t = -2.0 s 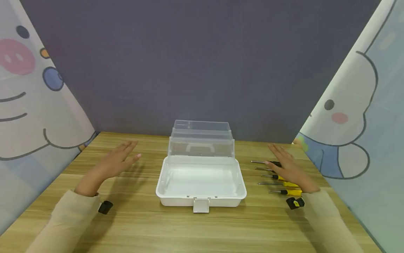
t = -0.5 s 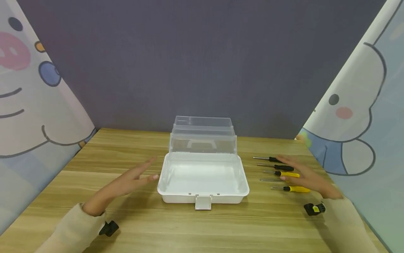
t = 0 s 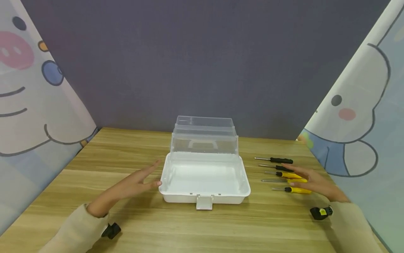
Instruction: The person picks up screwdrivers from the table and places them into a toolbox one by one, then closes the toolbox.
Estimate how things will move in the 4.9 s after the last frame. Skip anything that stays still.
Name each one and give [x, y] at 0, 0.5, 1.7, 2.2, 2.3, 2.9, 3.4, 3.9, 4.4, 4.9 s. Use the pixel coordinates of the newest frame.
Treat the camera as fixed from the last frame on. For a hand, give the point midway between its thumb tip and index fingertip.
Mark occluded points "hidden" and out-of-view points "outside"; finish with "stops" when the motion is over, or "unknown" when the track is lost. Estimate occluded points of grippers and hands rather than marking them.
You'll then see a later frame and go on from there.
left hand: [157, 174] [159, 177] [160, 181] stops
right hand: [290, 176] [298, 181] [307, 187] [310, 190] [309, 191] [307, 193] stops

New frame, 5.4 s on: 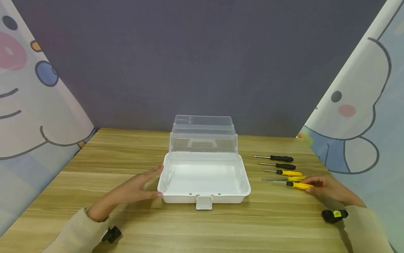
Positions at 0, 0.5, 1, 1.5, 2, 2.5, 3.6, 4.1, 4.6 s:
short yellow screwdriver with black collar: [294, 184] [291, 183] [289, 178] [283, 172] [279, 167] [277, 163] [262, 157] [255, 154] [248, 152]
right hand: [309, 190] [306, 189] [305, 184] [298, 176] [293, 172] [291, 168] [275, 162] [268, 158] [260, 156]

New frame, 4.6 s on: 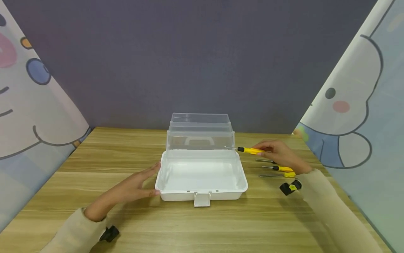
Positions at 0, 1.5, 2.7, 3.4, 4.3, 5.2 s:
short yellow screwdriver with black collar: [245, 150] [218, 150] [209, 155] stops
right hand: [257, 153] [230, 153] [221, 156] [220, 155] [219, 157] [223, 154]

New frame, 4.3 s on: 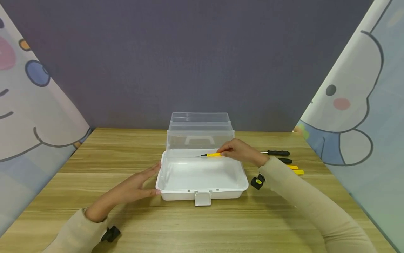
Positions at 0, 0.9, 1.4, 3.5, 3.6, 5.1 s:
right hand: [219, 156] [223, 153] [233, 152] [267, 164] [267, 164] [284, 170]

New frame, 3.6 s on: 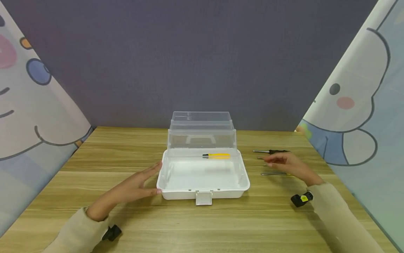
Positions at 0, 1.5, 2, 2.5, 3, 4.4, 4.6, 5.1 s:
right hand: [269, 164] [286, 170] [290, 172] [296, 172] [300, 170] [302, 176] stops

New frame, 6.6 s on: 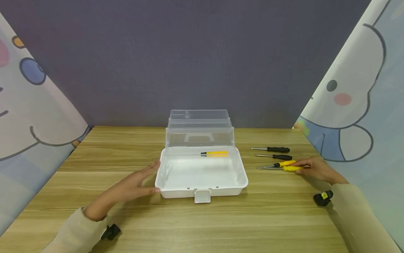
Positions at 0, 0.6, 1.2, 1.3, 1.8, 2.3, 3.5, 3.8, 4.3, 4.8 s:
long screwdriver with all-yellow handle: [282, 169] [281, 167] [279, 165] [279, 164] [276, 159] [273, 156] [267, 149] [267, 148] [263, 145] [258, 144]
right hand: [298, 172] [298, 169] [295, 166] [295, 165] [293, 162] [291, 159] [285, 151] [284, 149] [281, 146] [276, 145]

